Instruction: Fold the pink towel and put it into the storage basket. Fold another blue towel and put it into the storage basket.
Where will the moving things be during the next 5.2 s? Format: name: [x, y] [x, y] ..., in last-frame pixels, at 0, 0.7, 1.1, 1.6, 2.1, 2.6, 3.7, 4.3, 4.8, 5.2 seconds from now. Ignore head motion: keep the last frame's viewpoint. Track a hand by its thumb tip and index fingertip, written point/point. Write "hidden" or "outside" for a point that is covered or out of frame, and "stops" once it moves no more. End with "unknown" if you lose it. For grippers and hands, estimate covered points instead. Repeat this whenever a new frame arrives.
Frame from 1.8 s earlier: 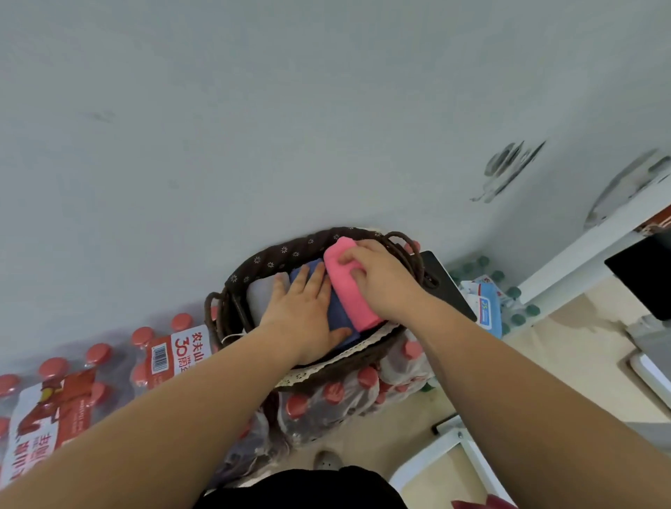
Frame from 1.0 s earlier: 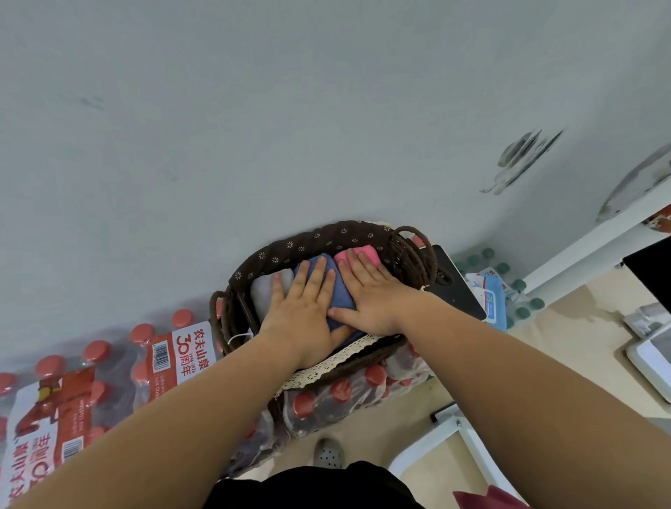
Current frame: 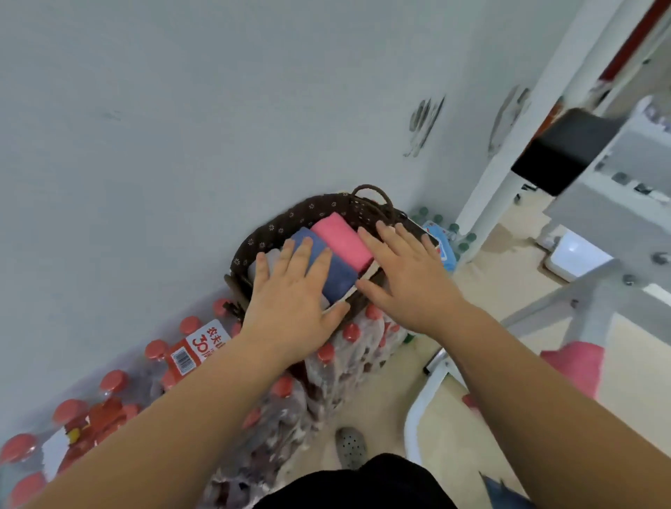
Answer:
left hand: [350, 296]/[327, 242] outside/[529, 469] outside outside outside outside outside outside outside outside
right hand: [356, 279]/[361, 226] outside outside outside outside outside outside outside outside [283, 476]/[291, 492]

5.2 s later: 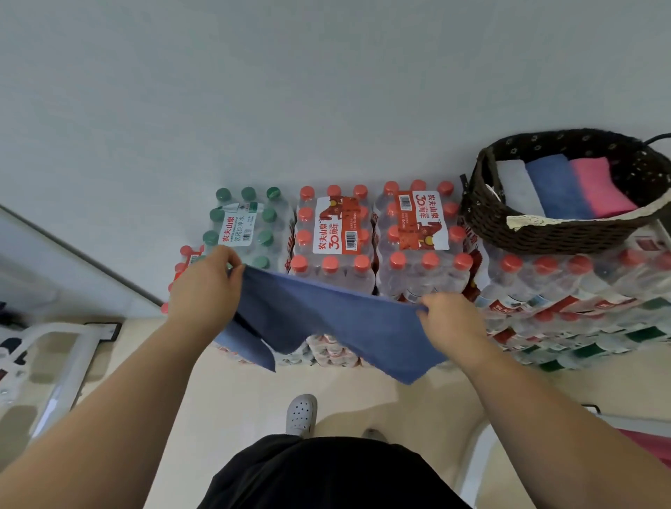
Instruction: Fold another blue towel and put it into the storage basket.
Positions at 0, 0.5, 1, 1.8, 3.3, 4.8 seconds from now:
blue towel: [330, 318] [319, 246] [322, 231] [329, 231] [285, 219] [279, 208]
left hand: [237, 262]/[234, 268] [223, 176]/[217, 182] [300, 223]/[293, 198] [287, 211]/[278, 189] [194, 231]/[196, 231] [186, 242]/[184, 234]
right hand: [430, 310]/[431, 320] [416, 190]/[420, 191] [358, 217]/[388, 195] [382, 210]/[420, 191] [211, 222]/[232, 212] [212, 172]/[209, 176]

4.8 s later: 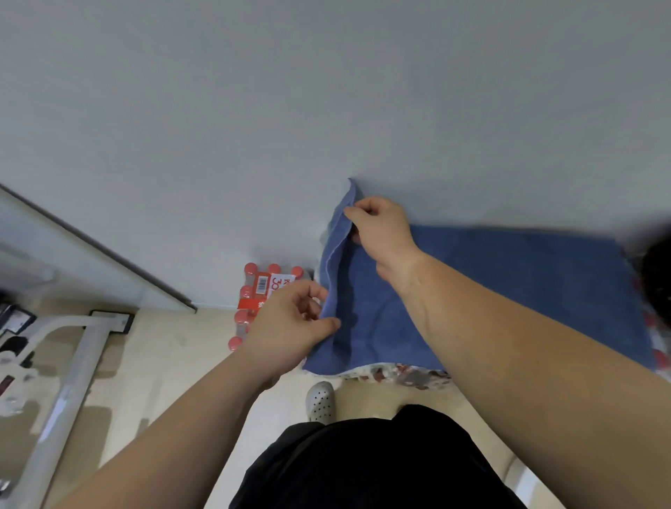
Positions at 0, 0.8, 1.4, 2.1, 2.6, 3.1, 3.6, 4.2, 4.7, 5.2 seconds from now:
blue towel: [472, 294] [505, 304] [550, 305] [544, 302] [544, 295] [532, 304] [427, 299] [400, 300] [407, 295] [412, 300]
left hand: [333, 321]/[331, 310] [531, 366]/[532, 354] [640, 372]/[637, 365] [470, 335]/[450, 330] [470, 350]/[452, 341] [445, 359]/[439, 334] [338, 352]/[329, 330] [354, 317]/[340, 301] [484, 342]/[464, 342] [460, 365]/[466, 369]
right hand: [347, 211]/[348, 219] [523, 264]/[506, 246] [607, 271]/[604, 231] [460, 271]/[446, 247] [438, 265]/[446, 241] [414, 257]/[434, 221] [318, 261]/[342, 223] [398, 259]/[408, 234] [468, 271]/[461, 250] [462, 268]/[451, 247]

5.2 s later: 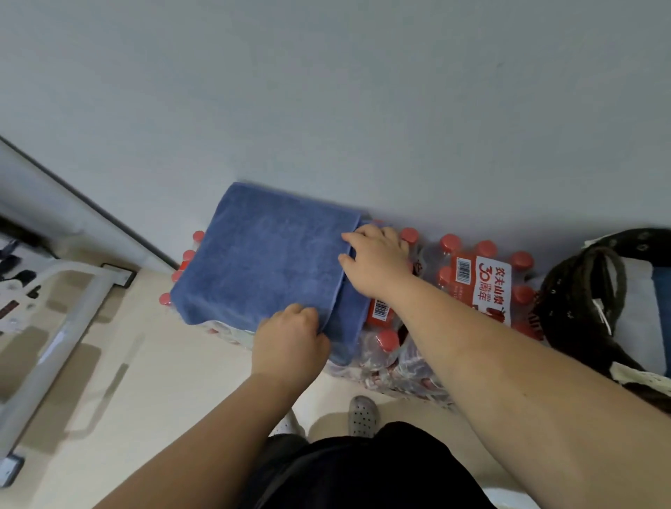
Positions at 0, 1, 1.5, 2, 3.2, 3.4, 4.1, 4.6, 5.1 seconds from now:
blue towel: [276, 270] [286, 276] [292, 271] [291, 273] [290, 276] [288, 259] [257, 278] [272, 285] [269, 291]
left hand: [310, 341]/[305, 343] [335, 345]/[330, 347] [360, 336]/[340, 346] [281, 238]/[275, 206] [257, 200]/[265, 201] [245, 182]/[253, 176] [192, 259]/[189, 261] [210, 313]/[212, 304] [238, 292]/[238, 278]
right hand: [341, 250]/[345, 230] [375, 252]/[376, 226] [371, 263]/[382, 236] [306, 239]/[339, 209] [356, 227]/[350, 220] [369, 210]/[361, 197] [335, 305]/[328, 303] [322, 340]/[317, 336] [295, 295]/[317, 277]

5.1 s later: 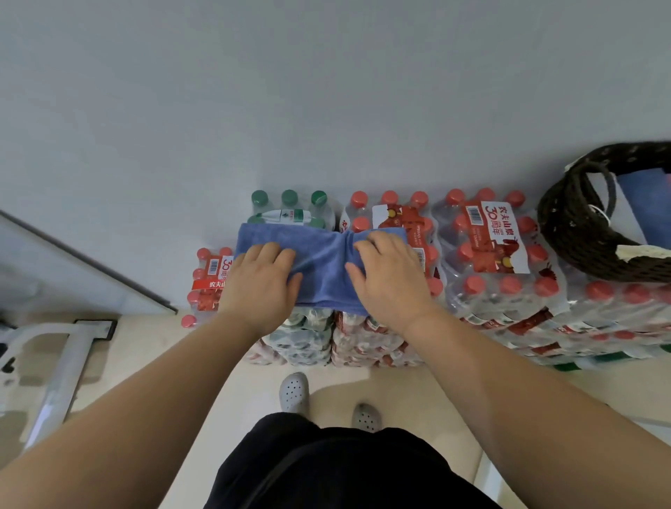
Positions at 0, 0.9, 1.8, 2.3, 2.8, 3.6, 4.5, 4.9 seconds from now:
blue towel: [322, 268] [320, 265] [328, 265] [335, 264] [355, 257] [392, 262] [378, 264] [391, 233]
left hand: [296, 274]/[286, 265] [302, 259]/[276, 223] [268, 244]/[253, 234] [269, 239]/[263, 235] [335, 205]/[331, 197] [401, 269]/[382, 230] [370, 258]/[349, 231] [382, 216]/[396, 184]
right hand: [350, 263]/[360, 246] [301, 257]/[336, 217] [326, 251]/[355, 214] [303, 261]/[332, 222] [366, 242]/[383, 212] [413, 258]/[420, 226] [372, 276]/[371, 233] [388, 259]/[393, 221]

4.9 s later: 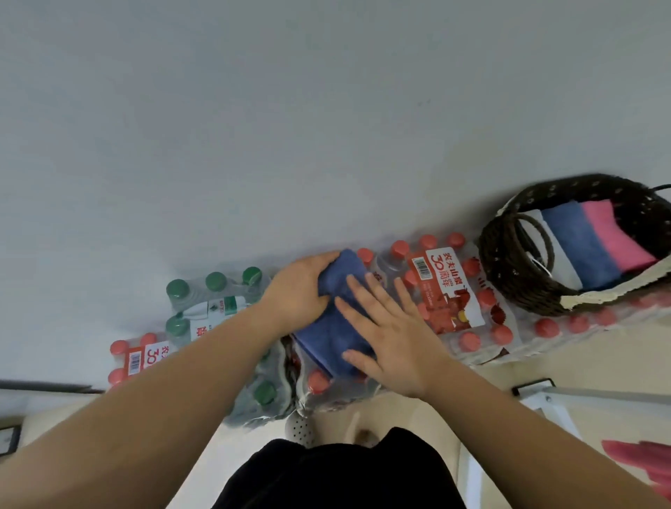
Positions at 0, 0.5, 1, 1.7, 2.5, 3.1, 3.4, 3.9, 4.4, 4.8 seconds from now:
blue towel: [341, 313] [346, 301] [366, 324] [363, 334] [370, 329] [381, 329] [400, 330] [513, 247] [583, 232] [556, 245]
left hand: [328, 292]/[336, 252] [327, 295]/[317, 277] [351, 333]/[342, 319] [369, 379]/[360, 339] [369, 327]/[340, 294] [385, 326]/[382, 284] [388, 316]/[407, 286] [502, 237]/[512, 194] [577, 242]/[554, 205] [550, 261]/[530, 218]
right hand: [344, 349]/[341, 298] [345, 363]/[334, 309] [382, 331]/[356, 280] [387, 341]/[363, 299] [375, 337]/[364, 287] [392, 338]/[395, 285] [420, 336]/[427, 283] [522, 234]/[557, 180] [599, 210]/[586, 184] [558, 235]/[549, 201]

